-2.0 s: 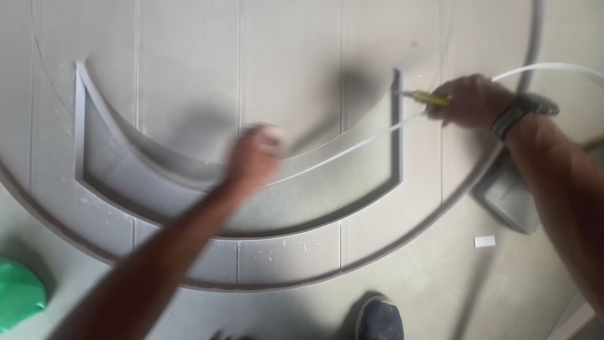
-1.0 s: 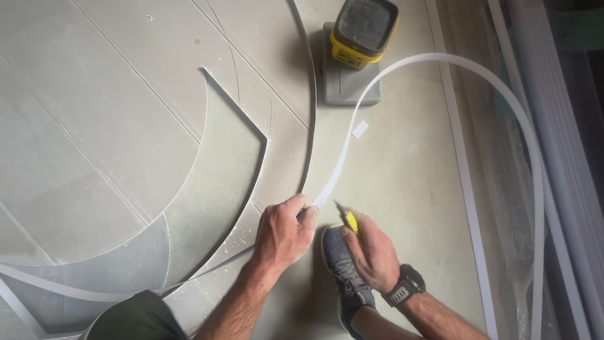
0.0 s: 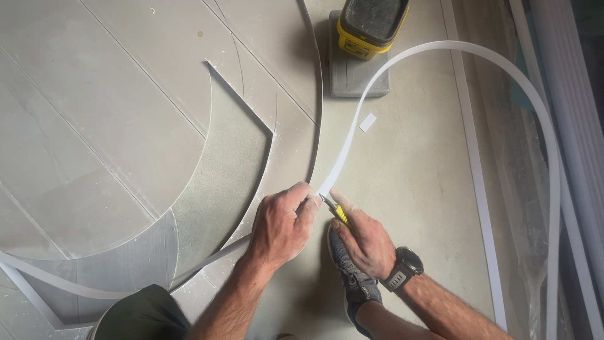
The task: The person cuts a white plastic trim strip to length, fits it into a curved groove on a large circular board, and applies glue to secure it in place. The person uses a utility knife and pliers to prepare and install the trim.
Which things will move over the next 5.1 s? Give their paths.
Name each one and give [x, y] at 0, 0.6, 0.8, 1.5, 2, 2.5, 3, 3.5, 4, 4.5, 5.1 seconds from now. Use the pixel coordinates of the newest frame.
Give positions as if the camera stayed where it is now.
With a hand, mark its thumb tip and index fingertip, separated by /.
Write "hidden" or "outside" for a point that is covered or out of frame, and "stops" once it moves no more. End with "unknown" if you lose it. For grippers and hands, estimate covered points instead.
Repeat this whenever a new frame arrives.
white plastic trim strip: [327, 187] [351, 183] [338, 178] [353, 203] [356, 189] [183, 208] [178, 214] [156, 228] [165, 223] [166, 211] [188, 186]
yellow utility knife: [340, 213] [339, 227] [360, 204] hidden hidden [381, 230] [371, 213] stops
green-handled snips: hidden hidden hidden hidden hidden outside outside [286, 326] [331, 261] [372, 192] [389, 178]
left hand: [315, 199]/[308, 210] [336, 192]/[336, 208] [326, 188]/[326, 203] [353, 208]/[357, 216] [356, 196]/[353, 198] [313, 176]/[320, 175] [315, 182]/[304, 197] [262, 212]/[267, 223] [270, 191]/[277, 203] [301, 165]/[311, 172] [311, 159]/[329, 145]
right hand: [338, 225]/[336, 191] [335, 235]/[331, 214] [358, 220]/[362, 212] [356, 179]/[348, 192] [364, 171]/[357, 181] [334, 200]/[337, 212] outside [256, 332]/[260, 326] [344, 247]/[343, 248] [380, 164]/[367, 160] [382, 205]/[385, 196]

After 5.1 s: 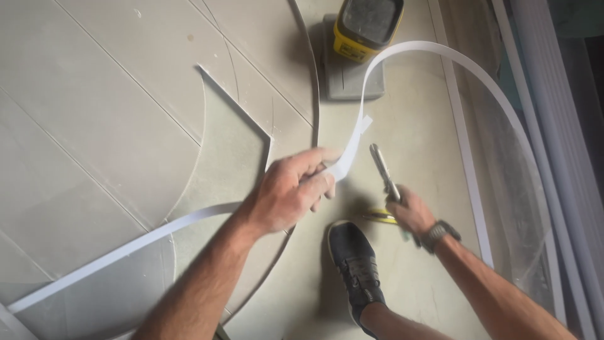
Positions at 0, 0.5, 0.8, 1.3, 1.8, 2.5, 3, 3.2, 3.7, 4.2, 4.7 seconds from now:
white plastic trim strip: [208, 212] [204, 215] [201, 218] [200, 224] [203, 233] [205, 222] [162, 224] [204, 201] [229, 242] [232, 253] [184, 261]
green-handled snips: [390, 185] [370, 199] [366, 199] [368, 199] [382, 207] [409, 199] [309, 305] [309, 305] hidden hidden hidden
left hand: [331, 179]/[345, 163] [338, 167]/[352, 149] [336, 170]/[356, 155] [340, 173]/[359, 156] [359, 181]/[376, 157] [367, 181]/[360, 199] [300, 214]/[298, 216] [181, 238]/[205, 251] [121, 298]/[117, 298] [82, 291]/[62, 286] [35, 296]/[33, 282]
right hand: [383, 212]/[385, 203] [372, 232]/[361, 210] [371, 228]/[360, 191] [376, 231]/[365, 213] [387, 240]/[377, 216] [400, 201]/[405, 191] [348, 171]/[349, 182] [357, 132]/[357, 143] [340, 93]/[335, 108] [328, 117]/[328, 131] [282, 129]/[285, 137]

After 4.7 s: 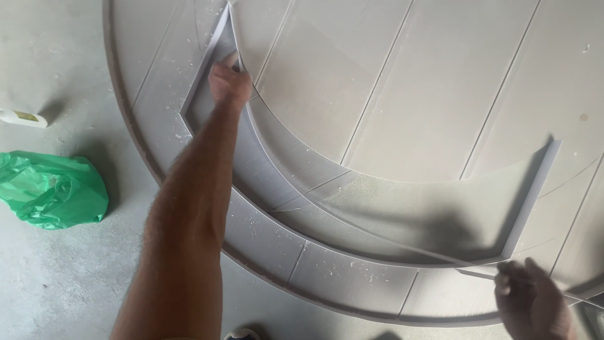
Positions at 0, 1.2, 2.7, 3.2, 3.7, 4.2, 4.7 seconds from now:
white plastic trim strip: [326, 211] [321, 160] [349, 167] [341, 171] [312, 167] [217, 196] [118, 187]
left hand: [238, 78]/[248, 68] [238, 65]/[235, 58] [243, 66]/[237, 58] [241, 65]/[238, 54] [181, 61]/[184, 56] outside outside
right hand: [524, 262]/[514, 269] [543, 153]/[576, 148] [539, 148]/[563, 129] [537, 149]/[548, 152] [559, 196]/[552, 192] outside [531, 238]/[524, 218]

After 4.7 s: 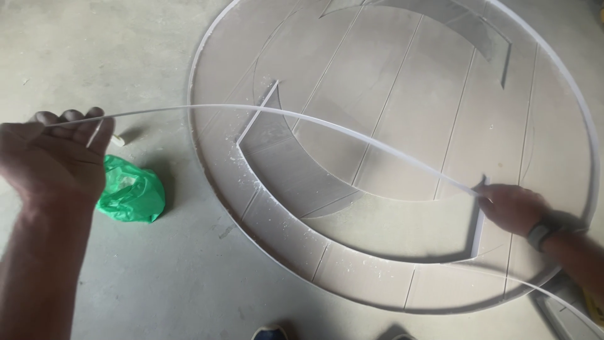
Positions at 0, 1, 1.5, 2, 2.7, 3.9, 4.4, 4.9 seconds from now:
white plastic trim strip: [274, 110] [291, 213] [287, 209] [286, 230] [286, 235] [247, 174] [247, 171] [266, 198]
large circular board with curved cutouts: [396, 109] [396, 109] [396, 109] [396, 109] [396, 109] [381, 89] [373, 92] [378, 94]
left hand: [35, 123]/[48, 129] [168, 157]/[180, 158] [179, 167]/[187, 170] [206, 188]/[210, 190] [221, 206]/[225, 207] [189, 152]/[191, 155] [187, 148]/[190, 150] [201, 170]/[202, 175]
right hand: [480, 196]/[474, 191] [490, 244]/[491, 235] [458, 274]/[457, 260] [421, 286]/[425, 278] [381, 263]/[384, 255] [325, 219]/[336, 221] [318, 215]/[331, 218] [345, 233]/[356, 235]

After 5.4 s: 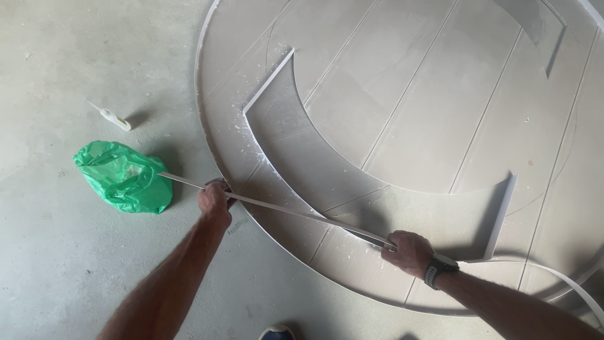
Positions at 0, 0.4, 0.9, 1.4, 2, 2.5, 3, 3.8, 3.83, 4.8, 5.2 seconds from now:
white plastic trim strip: [293, 212] [298, 219] [303, 217] [296, 242] [287, 247] [289, 246] [290, 250] stops
large circular board with curved cutouts: [420, 90] [422, 93] [420, 95] [415, 93] [407, 94] [408, 92] [405, 94] [403, 99] stops
small gray round panel: [307, 161] [307, 161] [307, 161] [307, 161] [308, 163] [310, 165] [312, 167] [317, 176] [318, 176] [320, 180] [317, 181]
left hand: [223, 184]/[219, 186] [228, 199]/[226, 191] [229, 191]/[232, 191] [226, 190]/[230, 192] [228, 187]/[230, 190] [230, 186]/[234, 188] [228, 187]/[232, 189] stops
right hand: [382, 250]/[393, 253] [390, 253]/[402, 258] [381, 249]/[402, 254] [365, 197]/[370, 207] [366, 190]/[369, 200] [364, 182]/[375, 196] [369, 186]/[376, 194] [383, 211]/[387, 216] [384, 212]/[388, 217] [394, 195]/[402, 207] [387, 204]/[395, 208]

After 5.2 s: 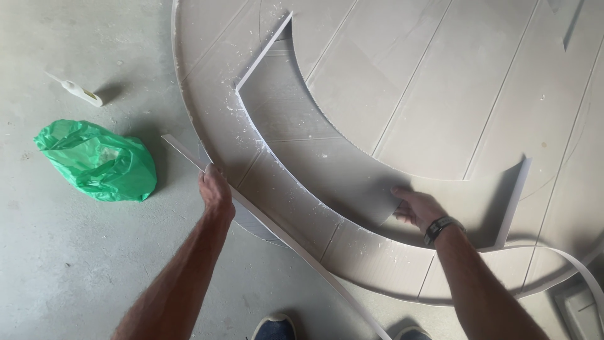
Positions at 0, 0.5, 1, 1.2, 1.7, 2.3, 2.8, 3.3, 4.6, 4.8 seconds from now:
small gray round panel: [316, 162] [320, 164] [321, 161] [319, 159] [307, 159] [309, 158] [309, 160] [311, 155] [309, 146] [308, 148]
right hand: [392, 189]/[400, 193] [398, 218]/[405, 219] [419, 185]/[429, 189] [412, 187]/[430, 193] [398, 201]/[397, 198] [383, 214]/[390, 214] [386, 218]/[390, 214] [374, 220]/[380, 219] [353, 208]/[352, 208] [351, 206]/[351, 205]

